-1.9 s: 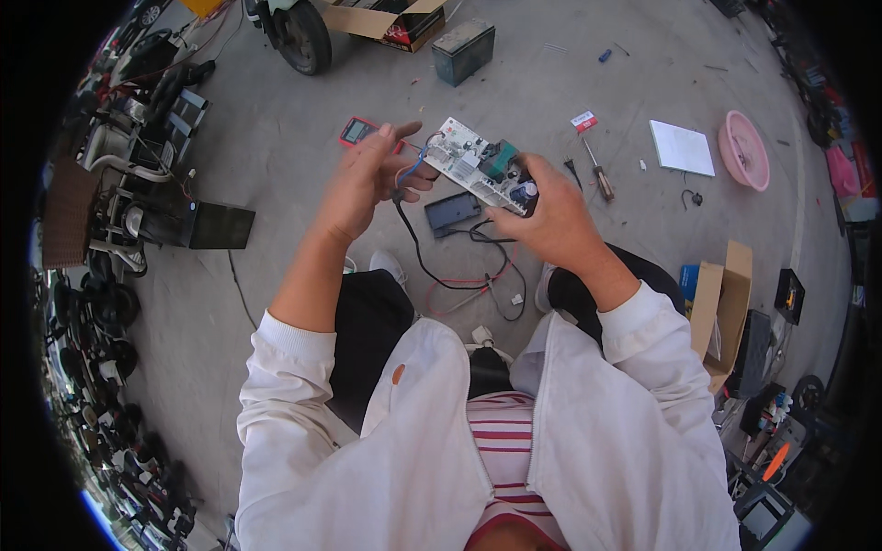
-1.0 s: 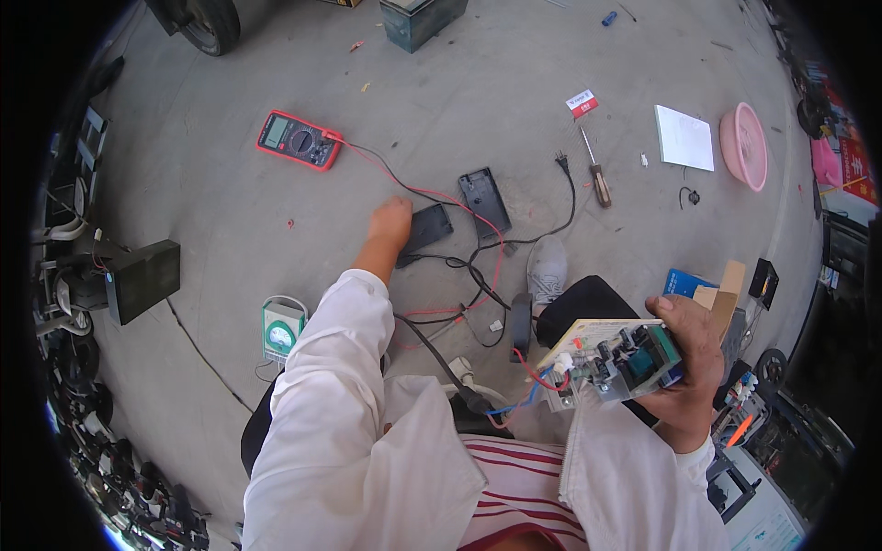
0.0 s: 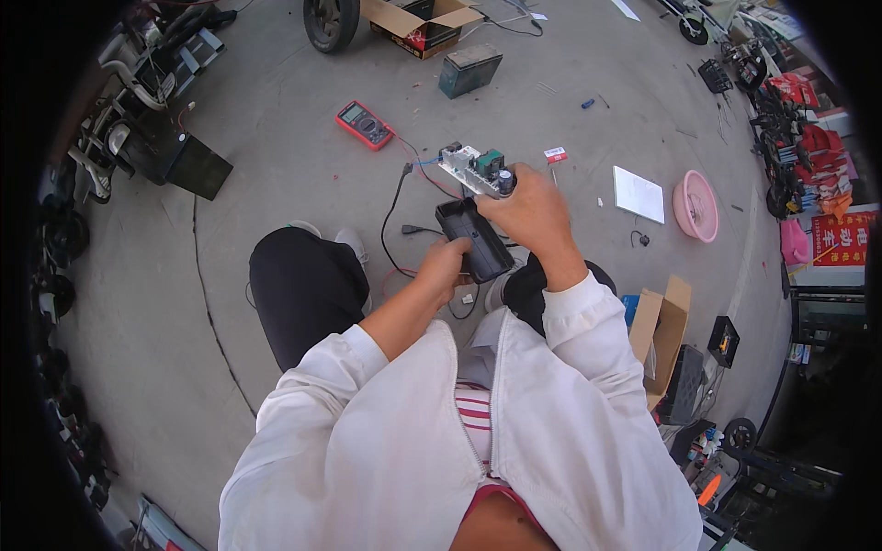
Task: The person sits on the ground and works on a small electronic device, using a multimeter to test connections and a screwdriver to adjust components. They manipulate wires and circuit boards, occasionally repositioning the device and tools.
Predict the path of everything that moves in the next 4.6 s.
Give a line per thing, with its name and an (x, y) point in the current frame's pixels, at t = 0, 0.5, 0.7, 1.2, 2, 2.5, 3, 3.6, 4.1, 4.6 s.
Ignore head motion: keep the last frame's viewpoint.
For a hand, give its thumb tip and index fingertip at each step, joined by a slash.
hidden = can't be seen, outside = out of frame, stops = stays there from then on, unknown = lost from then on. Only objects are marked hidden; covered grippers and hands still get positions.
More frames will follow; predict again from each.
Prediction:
white circuit board: (475, 171) (458, 192) (451, 192) (446, 192) (450, 196) (446, 199) (438, 205) (410, 194) stops
black plastic case half: (474, 240) (447, 206) (442, 199) (438, 198) (439, 201) (440, 203) (434, 204) (408, 192) stops
small black cooling fan: hidden hidden hidden hidden hidden (422, 164) (407, 163) (371, 165) stops
black power cable: (386, 225) (365, 228) (365, 224) (373, 217) (375, 222) (377, 224) (376, 222) (363, 213) stops
left hand: (473, 246)/(473, 244) (448, 209)/(468, 194) (432, 197)/(462, 182) (411, 187)/(455, 178) unknown
right hand: (490, 197)/(511, 182) (465, 224)/(491, 196) (455, 228)/(487, 191) (451, 232)/(479, 190) (451, 226)/(481, 199) (449, 229)/(475, 202) (471, 200)/(485, 199) (448, 246)/(455, 234) (452, 225)/(461, 208) (454, 223)/(459, 214)

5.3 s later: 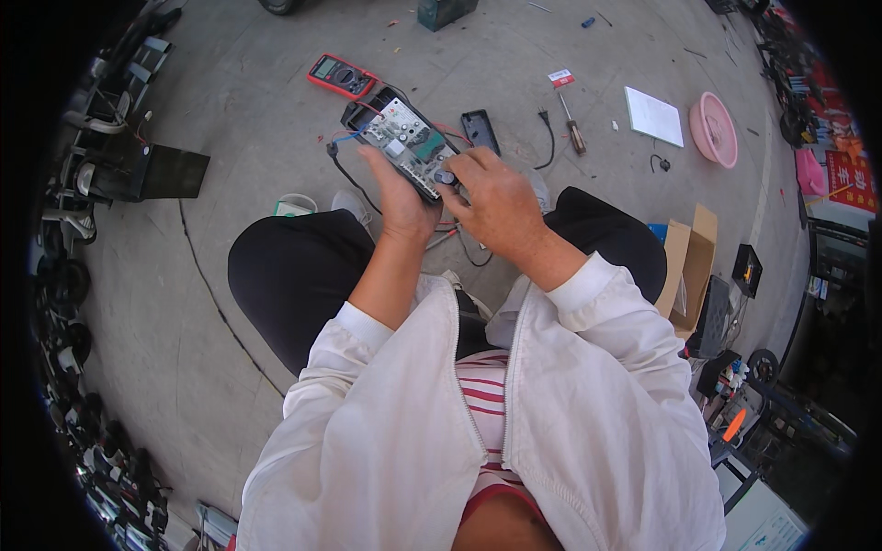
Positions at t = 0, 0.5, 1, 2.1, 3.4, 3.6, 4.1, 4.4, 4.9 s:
white circuit board: (409, 146) (411, 146) (411, 149) (392, 145) (398, 151) (397, 151) (397, 152) (397, 153) (407, 149)
small black cooling fan: (356, 114) (357, 111) hidden (334, 123) (343, 133) (342, 133) (337, 130) (336, 126) (392, 85)
left hand: (356, 148)/(413, 118) (355, 148)/(411, 117) (358, 146)/(419, 119) (363, 130)/(391, 118) (363, 137)/(396, 124) (363, 139)/(397, 125) (364, 137)/(395, 124) (370, 138)/(400, 127) (380, 127)/(410, 117)
right hand: (445, 190)/(453, 169) (451, 184)/(460, 164) (450, 194)/(456, 175) (459, 182)/(455, 171) (462, 169)/(464, 160) (454, 171)/(458, 169) (458, 174)/(462, 178) (458, 176)/(463, 180) (451, 177)/(454, 186)

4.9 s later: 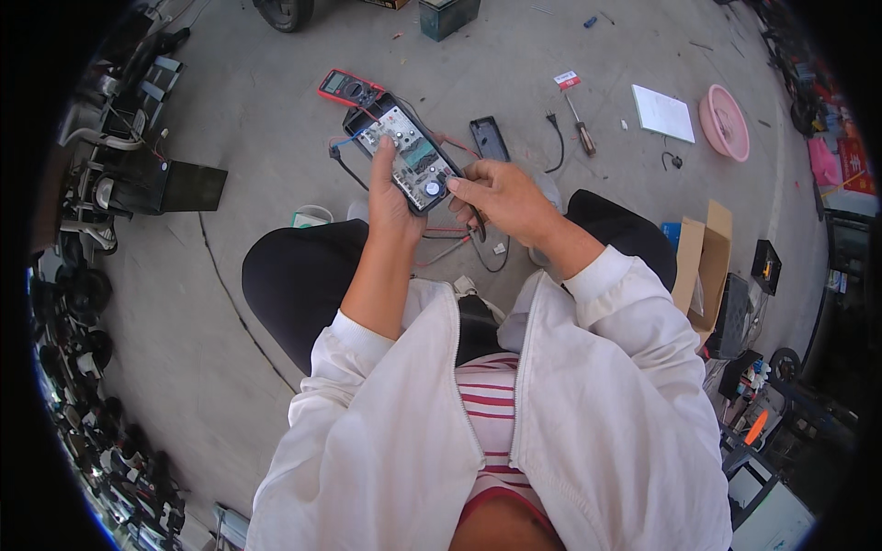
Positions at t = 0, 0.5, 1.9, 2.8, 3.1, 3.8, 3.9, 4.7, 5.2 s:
white circuit board: (409, 158) (434, 134) (444, 181) (444, 183) (445, 183) (440, 202) (439, 208) (442, 179) (441, 170)
black plastic case half: (405, 154) (435, 128) (449, 179) (449, 180) (451, 179) (448, 202) (447, 207) (447, 177) (445, 167)
small black cooling fan: (389, 98) (459, 51) (501, 133) (486, 125) (490, 126) (488, 124) (489, 129) (500, 134) (496, 130)
black power cable: (353, 175) hidden (433, 115) (422, 117) (427, 118) (449, 133) (452, 139) (439, 116) (427, 111)
left hand: (381, 138)/(411, 127) (429, 98)/(442, 103) (470, 152)/(463, 157) (475, 156)/(457, 164) (481, 159)/(460, 162) (467, 185)/(465, 177) (467, 193)/(468, 184) (473, 149)/(468, 161) (465, 143)/(458, 149)
right hand: (452, 182)/(457, 191) (507, 130)/(508, 130) (517, 153)/(497, 109) (501, 139)/(497, 114) (503, 139)/(495, 112) (525, 130)/(504, 96) (511, 140)/(486, 104) (496, 146)/(509, 133) (503, 155)/(498, 135)

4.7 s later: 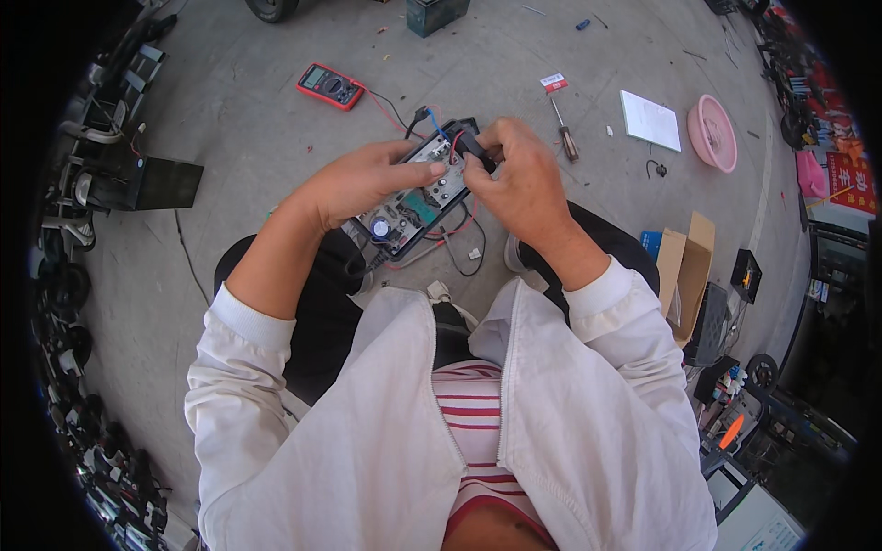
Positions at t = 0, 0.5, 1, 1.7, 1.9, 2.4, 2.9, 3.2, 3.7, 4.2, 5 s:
white circuit board: (412, 197) (412, 186) (426, 219) (400, 247) (389, 212) (388, 192) (386, 202) (387, 203) (393, 205) (398, 208) (392, 195)
black plastic case half: (418, 194) (416, 183) (435, 216) (411, 246) (399, 210) (395, 189) (394, 198) (395, 200) (401, 201) (406, 206) (399, 191)
small black cooling fan: (475, 149) (470, 148) (481, 258) (446, 285) (442, 233) (453, 194) (447, 211) (448, 214) (451, 218) (452, 223) hidden
black power cable: (411, 128) (399, 121) (431, 146) (438, 177) (499, 171) (492, 166) (505, 163) (504, 165) (503, 168) (493, 177) (487, 184)
left hand: (445, 168)/(441, 176) (437, 159)/(431, 162) (452, 201)/(456, 189) (420, 236)/(437, 221) (411, 191)/(425, 186) (406, 156)/(414, 162) (410, 174)/(416, 168) (413, 183)/(417, 172) (421, 186)/(423, 175) (425, 193)/(426, 179) (424, 166)/(425, 166)
right hand: (471, 162)/(485, 148) (477, 175)/(472, 155) (508, 165)/(479, 133) (460, 172)/(441, 158) (486, 145)/(471, 133) (492, 166)/(479, 153) (490, 176)/(487, 166) (486, 179)/(481, 170) (487, 180)/(486, 168) (474, 193)/(477, 180) (458, 176)/(450, 157)

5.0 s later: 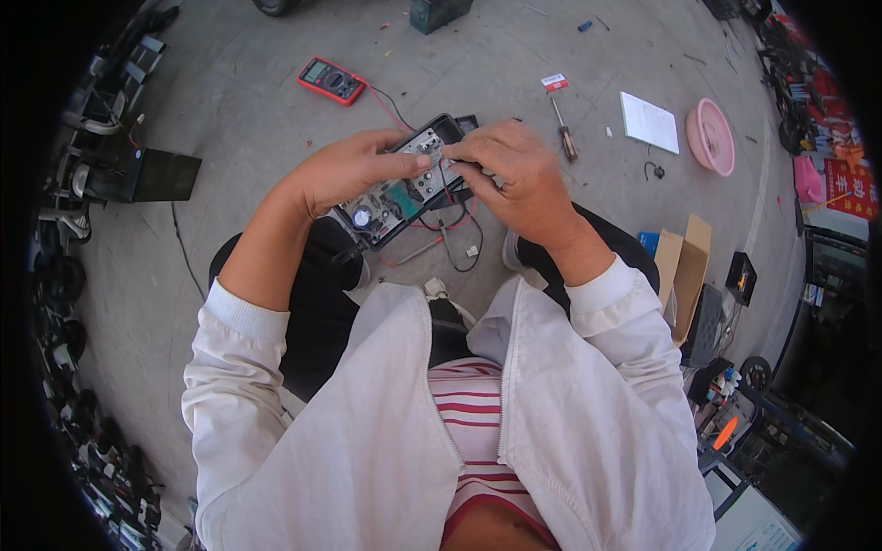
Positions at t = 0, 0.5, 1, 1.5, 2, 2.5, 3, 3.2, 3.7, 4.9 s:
white circuit board: (397, 187) (403, 183) (401, 154) (397, 156) (405, 161) (407, 175) (402, 183) (399, 185) (401, 198) (409, 184)
black plastic case half: (404, 183) (408, 179) (405, 147) (402, 151) (410, 157) (413, 170) (409, 180) (407, 181) (406, 193) (415, 179)
small black cooling fan: hidden hidden (453, 149) (462, 153) (473, 138) (468, 179) (463, 190) (461, 192) (459, 201) (499, 141)
black power cable: (493, 179) (489, 133) (484, 90) (472, 92) (483, 101) (502, 122) (503, 138) (502, 139) (495, 152) hidden
left hand: (431, 159)/(430, 160) (434, 156)/(431, 156) (413, 108)/(419, 128) (413, 113)/(414, 133) (425, 121)/(423, 140) (425, 139)/(425, 146) (424, 151)/(428, 151) (422, 152)/(427, 153) (435, 158)/(425, 179) (438, 140)/(435, 164)
right hand: (464, 170)/(457, 150) (463, 170)/(461, 160) (458, 176)/(476, 134) (460, 172)/(469, 157) (491, 148)/(487, 129) (512, 134)/(503, 110) (501, 147)/(487, 133) (500, 149)/(486, 135) (492, 158)/(479, 144) (488, 160)/(502, 124)

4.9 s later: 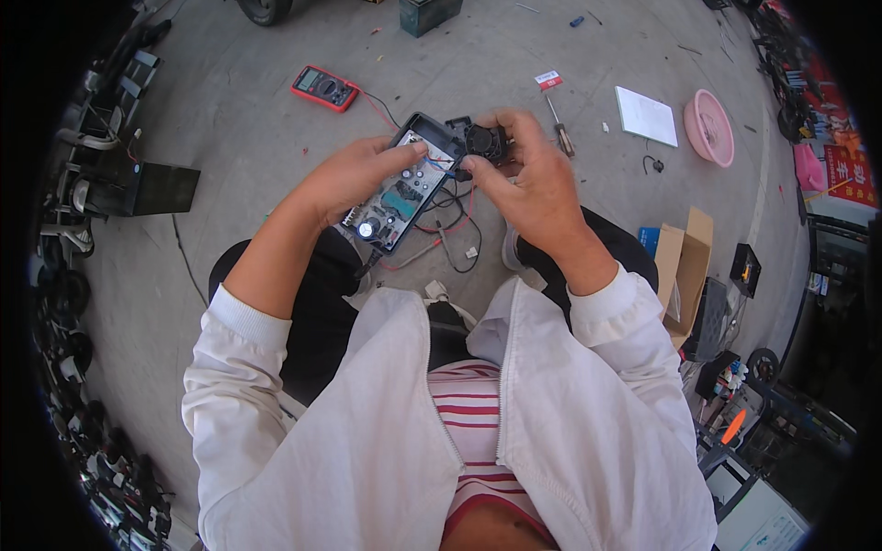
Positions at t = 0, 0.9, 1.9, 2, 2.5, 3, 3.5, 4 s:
white circuit board: (398, 190) (404, 210) (378, 182) (376, 183) (382, 203) (384, 201) (388, 199) (403, 182)
black plastic case half: (404, 185) (409, 206) (382, 177) (380, 179) (389, 199) (391, 197) (395, 196) (407, 175)
small black cooling fan: (485, 143) (452, 157) (412, 110) (406, 114) hidden hidden hidden (429, 109)
black power cable: hidden hidden (462, 178) (487, 178) (485, 170) (497, 151) (494, 144) (483, 100)
left hand: (424, 145)/(425, 169) (441, 194)/(438, 187) (401, 143)/(406, 146) (401, 149)/(405, 151) (415, 187)/(416, 170) (417, 188)/(419, 166) (419, 180)/(419, 167) (425, 131)/(433, 145)
right hand: (475, 163)/(487, 125) (458, 156)/(450, 131) (465, 165)/(452, 156) (476, 155)/(465, 148) (476, 165)/(471, 160) (476, 162)/(476, 153) (472, 153)/(471, 144) (492, 111)/(496, 101)

